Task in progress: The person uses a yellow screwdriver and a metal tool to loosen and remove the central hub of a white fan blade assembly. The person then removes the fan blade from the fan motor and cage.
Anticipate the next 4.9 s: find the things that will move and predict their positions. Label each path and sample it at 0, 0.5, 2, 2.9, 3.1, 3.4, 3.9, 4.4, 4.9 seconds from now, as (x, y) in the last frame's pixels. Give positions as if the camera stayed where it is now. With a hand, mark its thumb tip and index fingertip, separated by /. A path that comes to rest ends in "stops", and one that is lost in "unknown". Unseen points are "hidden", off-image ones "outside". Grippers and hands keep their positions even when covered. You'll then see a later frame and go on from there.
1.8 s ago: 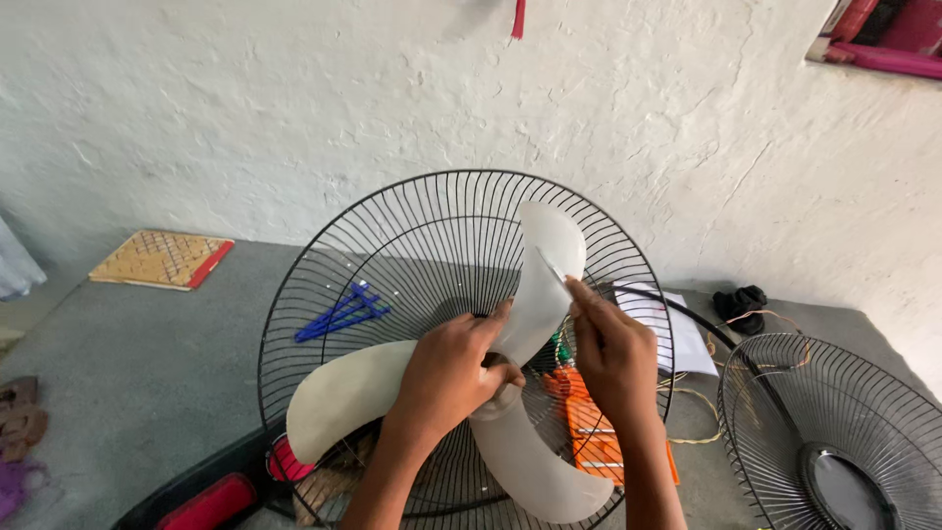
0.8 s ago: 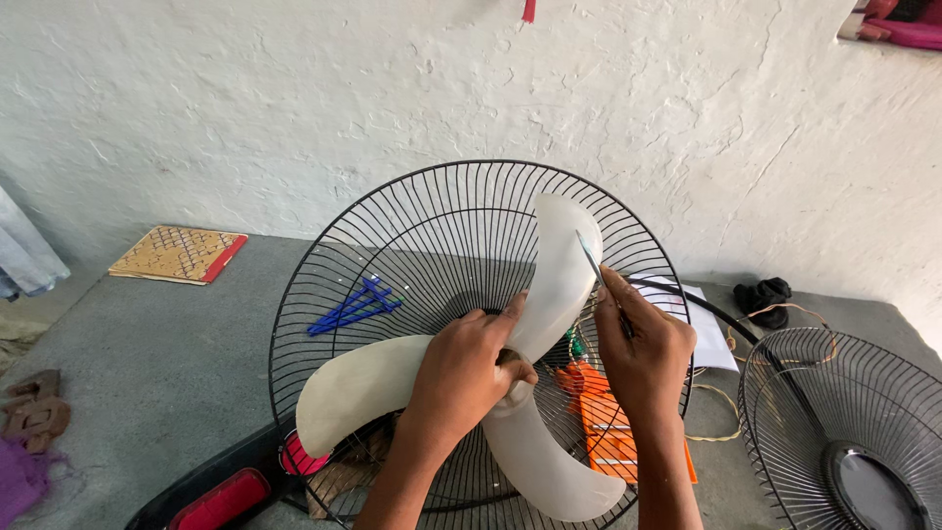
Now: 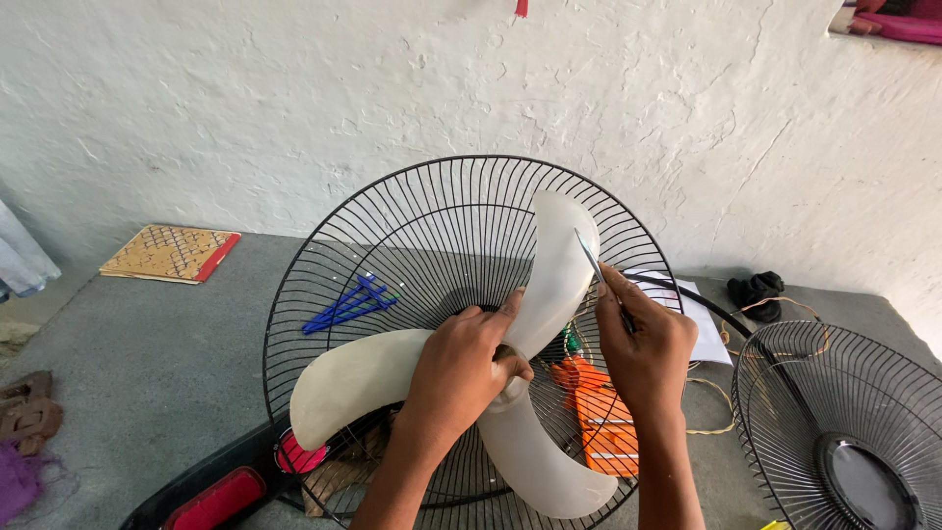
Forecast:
thin metal tool: (595, 264) (597, 268) (606, 349) (555, 365) (550, 368) (544, 369) stops
left hand: (533, 374)/(516, 289) (536, 373)/(522, 289) (528, 362)/(499, 289) (499, 333)/(496, 286) stops
right hand: (604, 288)/(608, 261) (602, 292)/(608, 261) (602, 349)/(608, 336) (559, 373)/(550, 354) (552, 375)/(543, 356) (547, 377)/(539, 358) stops

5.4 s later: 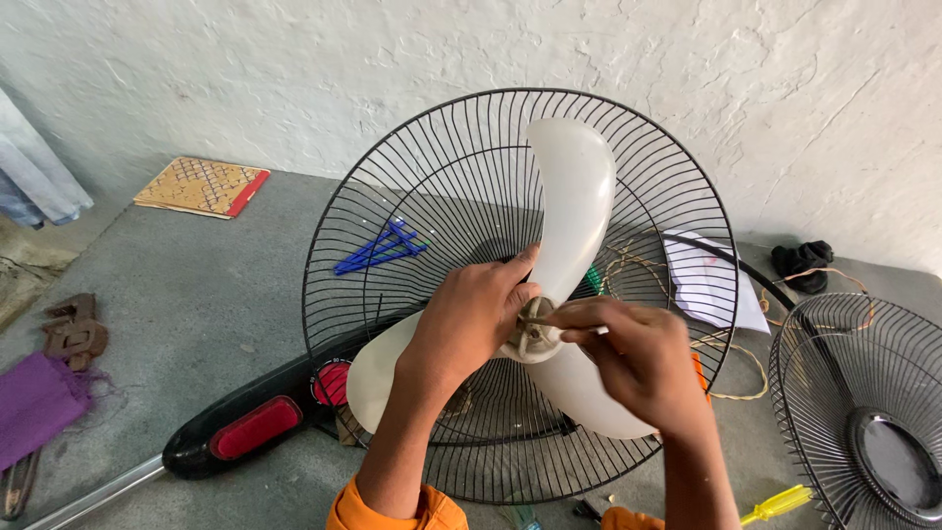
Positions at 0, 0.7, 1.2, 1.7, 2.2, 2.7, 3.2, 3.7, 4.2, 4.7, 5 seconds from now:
thin metal tool: (567, 325) (566, 329) (550, 324) (617, 334) (594, 372) (587, 333) (598, 309) (598, 322) (542, 408) (538, 403) (536, 399)
left hand: (541, 287)/(539, 240) (539, 291)/(545, 243) (528, 293)/(513, 295) (531, 298)/(517, 289) (537, 311)/(519, 295) (557, 356)/(518, 284) (544, 355)/(529, 282) (542, 360)/(527, 283) (542, 351)/(528, 285) (542, 352)/(525, 290) (538, 352)/(525, 293)
right hand: (571, 333)/(561, 318) (576, 328)/(561, 313) (562, 330)/(549, 318) (623, 335)/(609, 323) (609, 385)/(587, 363) (596, 334)/(581, 322) (608, 296)/(598, 300) (613, 311)/(600, 315) (567, 423)/(558, 418) (535, 413)/(530, 390) (531, 412)/(536, 385)

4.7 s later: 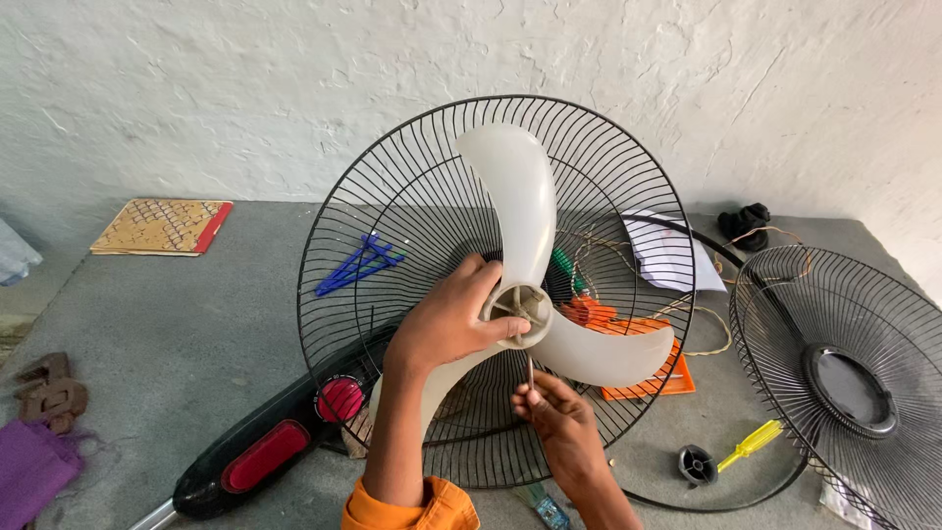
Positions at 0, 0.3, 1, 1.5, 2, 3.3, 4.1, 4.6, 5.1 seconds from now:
white three-blade fan propeller: (518, 314) (517, 314) (517, 319) (521, 313) (518, 312) (529, 321) (532, 322) (546, 306) (477, 221)
thin metal tool: (530, 384) (528, 380) (521, 377) (526, 377) (525, 376) (537, 367) (554, 377) (564, 383) (868, 400)
left hand: (529, 332)/(504, 279) (525, 333)/(505, 282) (523, 336)/(506, 289) (526, 334)/(510, 287) (525, 331)/(511, 283) (522, 304)/(523, 280) (521, 299)/(520, 276) (521, 290)/(522, 269) (500, 253)/(479, 202)
right hand: (529, 393)/(521, 374) (526, 392)/(526, 367) (520, 383)/(516, 362) (527, 379)/(519, 364) (528, 377)/(519, 369) (533, 368)/(524, 358) (539, 354)/(524, 348) (578, 397)/(567, 375) (817, 443)/(766, 414)

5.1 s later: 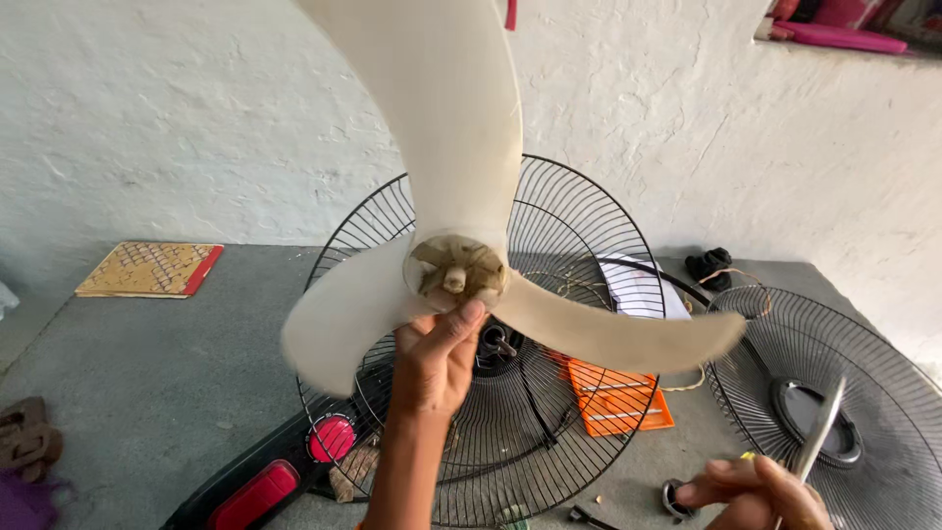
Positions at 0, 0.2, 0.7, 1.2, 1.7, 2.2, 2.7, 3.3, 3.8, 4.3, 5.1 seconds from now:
white three-blade fan propeller: (456, 272) (476, 269) (539, 269) (546, 256) (549, 267) (554, 272) (544, 263) (542, 258) (537, 265) (548, 271) (548, 271)
thin metal tool: (817, 434) (673, 455) (632, 310) (652, 303) (634, 310) (627, 313) (622, 304) (611, 287) (604, 301) (615, 306) (625, 301)
left hand: (478, 302)/(458, 255) (487, 302)/(470, 252) (532, 290)/(506, 267) (523, 297)/(520, 243) (524, 306)/(534, 270) (521, 309)/(524, 273) (525, 286)/(530, 266) (521, 289)/(524, 265) (516, 289)/(518, 268) (527, 293)/(526, 275) (529, 301)/(532, 283)
right hand: (778, 479)/(731, 452) (661, 460)/(659, 420) (610, 285)/(622, 266) (635, 290)/(633, 280) (602, 290)/(607, 283) (596, 292)/(599, 291) (595, 289)/(596, 287) (584, 270)/(586, 270) (584, 285)/(586, 282) (586, 292)/(593, 290) (589, 297)/(594, 286)

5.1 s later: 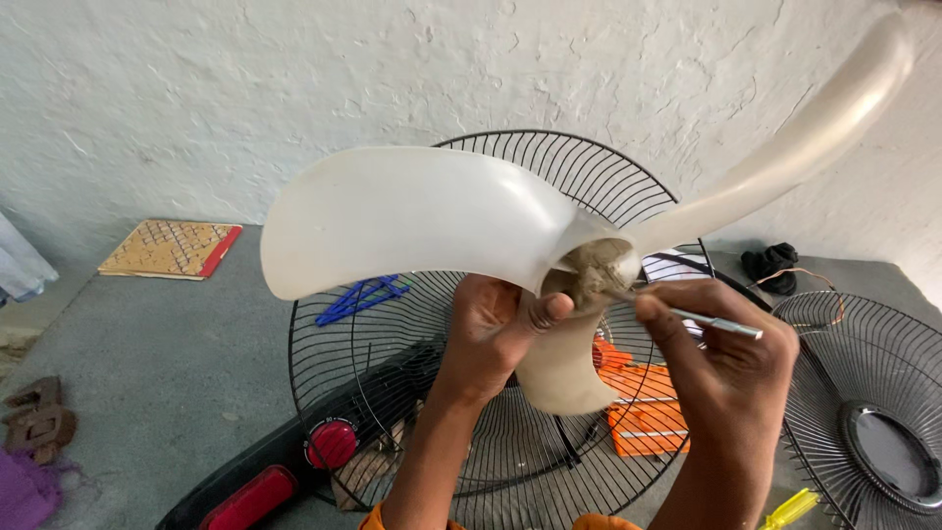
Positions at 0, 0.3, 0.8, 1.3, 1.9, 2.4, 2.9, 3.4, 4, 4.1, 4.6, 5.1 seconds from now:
white three-blade fan propeller: (589, 272) (575, 263) (583, 268) (569, 250) (565, 253) (580, 269) (580, 269) (596, 281) (579, 301) (566, 290) (558, 287) (550, 279)
thin metal tool: (684, 314) (690, 307) (704, 311) (653, 310) (706, 315) (669, 301) (670, 298) (707, 312) (824, 489) (812, 518) (826, 499) (704, 391)
left hand: (563, 308)/(569, 285) (550, 298)/(553, 266) (561, 303)/(561, 278) (560, 297)/(550, 268) (554, 295)/(543, 268) (568, 315)/(560, 284) (570, 312)/(565, 285) (581, 314)/(577, 285) (540, 356)/(531, 291) (537, 353)/(519, 284) (533, 295)/(522, 269) (571, 300)/(562, 261)
right hand: (639, 305)/(646, 292) (654, 298)/(653, 296) (668, 294)/(661, 300) (627, 291)/(637, 291) (684, 283)/(679, 297) (645, 276)/(655, 289) (655, 278)/(664, 300) (674, 276)/(684, 299) (676, 310)/(687, 316) (677, 318)/(688, 319) (719, 379)/(721, 360) (676, 369)/(672, 356)

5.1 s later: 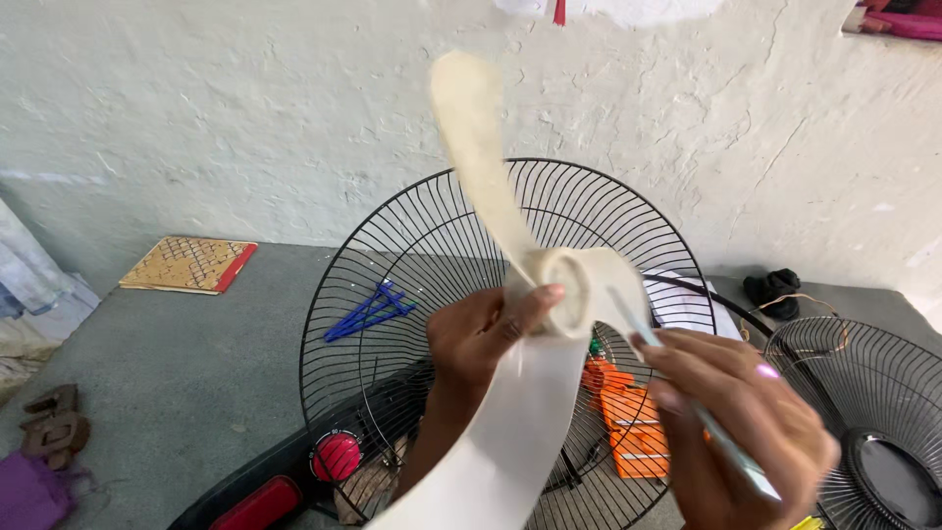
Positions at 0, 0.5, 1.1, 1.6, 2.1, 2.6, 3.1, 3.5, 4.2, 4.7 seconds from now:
white three-blade fan propeller: (552, 294) (525, 283) (536, 267) (542, 226) (581, 207) (592, 210) (590, 203) (562, 215) (560, 217) (555, 207)
thin metal tool: (695, 400) (728, 390) (673, 299) (690, 298) (735, 319) hidden hidden hidden hidden hidden
left hand: (572, 315)/(563, 277) (534, 300)/(506, 248) (499, 303)/(472, 236) (356, 264)/(381, 235) (352, 256)/(380, 228) (379, 260)/(376, 247) (372, 255)/(367, 245) (377, 257)/(385, 258) (375, 266)/(394, 260) (385, 264)/(393, 263)
right hand: (668, 379)/(665, 368) (722, 337)/(689, 353) (637, 314)/(635, 317) (652, 295)/(657, 295) (705, 292)/(706, 301) (726, 302)/(725, 308) (722, 288)/(723, 306) (705, 295)/(691, 319) (674, 337)/(678, 333) (592, 383)/(593, 370)

